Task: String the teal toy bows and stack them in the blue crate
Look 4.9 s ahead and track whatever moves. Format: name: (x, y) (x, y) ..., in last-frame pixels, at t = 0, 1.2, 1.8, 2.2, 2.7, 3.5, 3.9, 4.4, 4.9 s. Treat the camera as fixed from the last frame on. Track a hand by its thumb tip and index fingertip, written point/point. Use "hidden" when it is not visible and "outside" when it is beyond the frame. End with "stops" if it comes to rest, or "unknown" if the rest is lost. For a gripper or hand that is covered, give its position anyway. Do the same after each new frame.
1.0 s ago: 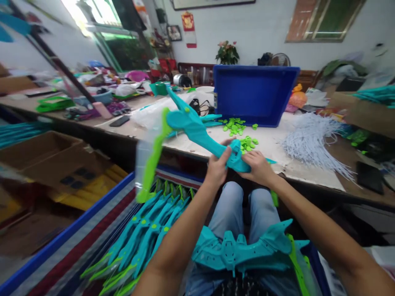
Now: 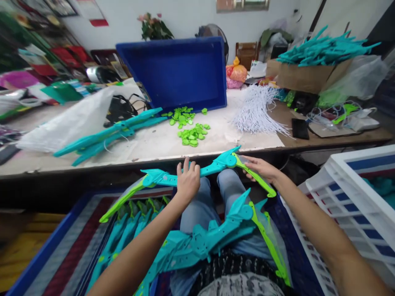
teal toy bow with green tips: (194, 173) (209, 197) (211, 199) (215, 197) (218, 195) (216, 184) (213, 180) (214, 188) (216, 187)
left hand: (197, 172)/(200, 170) (245, 176)/(240, 175) (215, 206)/(213, 189) (249, 171)/(249, 176) (252, 172)/(247, 176) (254, 176)/(248, 175) (253, 172)/(246, 176) (253, 174)/(247, 177) (235, 200)/(235, 201)
right hand: (244, 164)/(239, 156) (257, 181)/(252, 173) (257, 180)/(255, 171) (264, 176)/(262, 172) (263, 177)/(262, 175) (263, 182)/(262, 179) (262, 182)/(262, 178) (262, 182)/(260, 174) (260, 227)/(254, 209)

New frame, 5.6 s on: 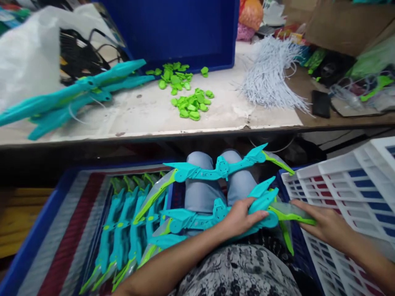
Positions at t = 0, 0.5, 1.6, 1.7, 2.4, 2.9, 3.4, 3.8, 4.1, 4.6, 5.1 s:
teal toy bow with green tips: (222, 169) (222, 169) (222, 169) (222, 169) (224, 169) (218, 160) (215, 164) (216, 165) (218, 164) (215, 167) (217, 169)
teal toy bow with green tips: (220, 214) (196, 198) (211, 192) (211, 192) (211, 192) (211, 192) (211, 192) (231, 189) stops
teal toy bow with green tips: (216, 236) (216, 236) (219, 220) (223, 216) stops
small green plastic cap: hidden hidden hidden hidden hidden hidden (199, 109) (225, 121) (223, 125) (217, 163) (219, 167)
left hand: (268, 218)/(264, 210) (237, 191)/(231, 169) (277, 227)/(268, 207) (269, 230)/(262, 205) (225, 172)/(220, 155) (220, 164)/(212, 147) (219, 171)/(217, 159) (218, 193)/(213, 197) (213, 160)/(214, 155) (217, 152)/(217, 159) (220, 159)/(217, 158)
right hand: (301, 221)/(287, 204) (287, 187)/(291, 176) unknown

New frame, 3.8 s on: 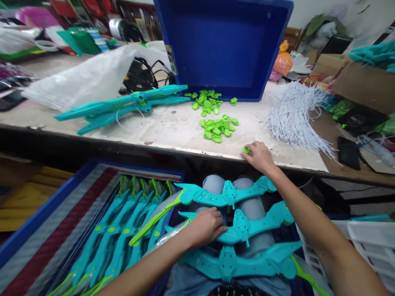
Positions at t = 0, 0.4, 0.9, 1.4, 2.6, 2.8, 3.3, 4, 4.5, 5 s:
teal toy bow with green tips: (229, 194) (230, 193) (228, 197) (229, 198) (238, 195) (238, 195) (239, 195) (242, 199) (241, 196) (233, 191)
small green plastic cap: (246, 150) (245, 155) (231, 193) (231, 197) hidden hidden hidden hidden hidden (234, 188)
small green plastic cap: hidden hidden hidden hidden hidden hidden (253, 152) (241, 200) (240, 198) hidden
left hand: (227, 230)/(219, 233) (227, 188)/(228, 182) (235, 182)/(231, 188) (234, 189)/(231, 186) (237, 200)/(234, 198) (240, 198)/(234, 195) (242, 194)/(236, 195) (244, 193)/(243, 194) (243, 199)/(237, 193) (227, 197)/(239, 191)
right hand: (244, 153)/(245, 149) (244, 160)/(243, 157) (231, 196)/(230, 195) (230, 200)/(227, 181) (254, 145)/(251, 143) (251, 139)/(249, 137) (253, 152)/(251, 144) (242, 206)/(238, 201) (238, 202)/(242, 184) (266, 182)/(262, 179)

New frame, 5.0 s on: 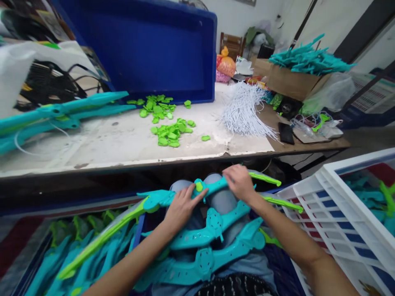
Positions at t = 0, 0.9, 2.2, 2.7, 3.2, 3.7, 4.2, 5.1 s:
teal toy bow with green tips: (214, 224) (208, 231) (211, 228) stops
white bowstring: hidden (276, 167) (273, 175) (269, 189) (206, 201) (198, 224) (156, 211) (157, 213)
left hand: (195, 198)/(206, 188) (236, 226)/(238, 223) (271, 191)/(274, 191) (255, 191)/(256, 193) (123, 206)/(118, 212) (139, 219)/(146, 222) (49, 220)/(62, 220) (64, 210)/(73, 210)
right hand: (226, 171)/(223, 170) (277, 184)/(276, 185) (274, 187)/(272, 188) (271, 191)/(276, 176) (270, 187)/(272, 174) (180, 205)/(165, 198) (190, 192)/(177, 189) (191, 193)/(176, 191)

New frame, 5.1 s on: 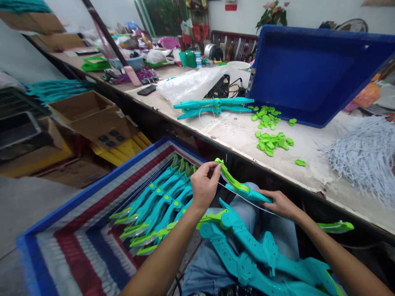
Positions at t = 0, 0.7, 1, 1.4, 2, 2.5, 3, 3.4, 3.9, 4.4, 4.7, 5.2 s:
teal toy bow with green tips: (275, 204) (266, 218) (249, 216) (266, 221) (268, 221) (260, 224) (247, 236) (257, 231) (275, 223) (281, 222) (280, 228) (280, 261)
small green plastic cap: hidden hidden hidden (267, 216) (269, 217) (261, 220) (247, 231) (257, 226) (276, 218) (283, 218) (282, 230) (279, 256)
white bowstring: (259, 206) (258, 234) (249, 243) (242, 252) (253, 264) (253, 267) (227, 277) (241, 279) (223, 247) (249, 254) (255, 274) outside
left hand: (220, 165)/(220, 166) (213, 186)/(211, 180) (208, 195)/(208, 190) (199, 195)/(206, 196) (188, 194)/(188, 194) (193, 196)/(193, 196) (194, 200)/(195, 199) (198, 204)/(200, 208) (204, 213)/(208, 214) (303, 228)/(298, 206) (356, 248)/(342, 240) outside
right hand: (266, 203)/(252, 192) (218, 183)/(216, 180) (217, 178)/(219, 181) (200, 198)/(199, 202) (196, 197)/(194, 201) (194, 195)/(187, 194) (194, 200)/(193, 201) (199, 201)/(198, 204) (207, 203)/(206, 207) (324, 244)/(335, 239) (361, 279)/(360, 255) outside

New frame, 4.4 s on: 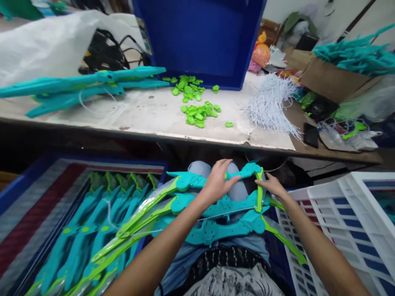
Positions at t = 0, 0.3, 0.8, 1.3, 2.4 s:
teal toy bow with green tips: (226, 178) (226, 183) (226, 208) (226, 261) (230, 264)
small green plastic cap: (226, 175) (226, 184) (224, 205) (223, 260) (226, 261)
white bowstring: (207, 218) (214, 229) (276, 261) outside outside
left hand: (235, 174)/(231, 160) (269, 169)/(264, 168) (289, 189)/(282, 196) (317, 254)/(304, 249) (315, 290)/(295, 267)
right hand: (257, 177)/(263, 170) (274, 184)/(274, 171) (295, 211)/(286, 193) (335, 274)/(307, 244) (344, 274)/(311, 237)

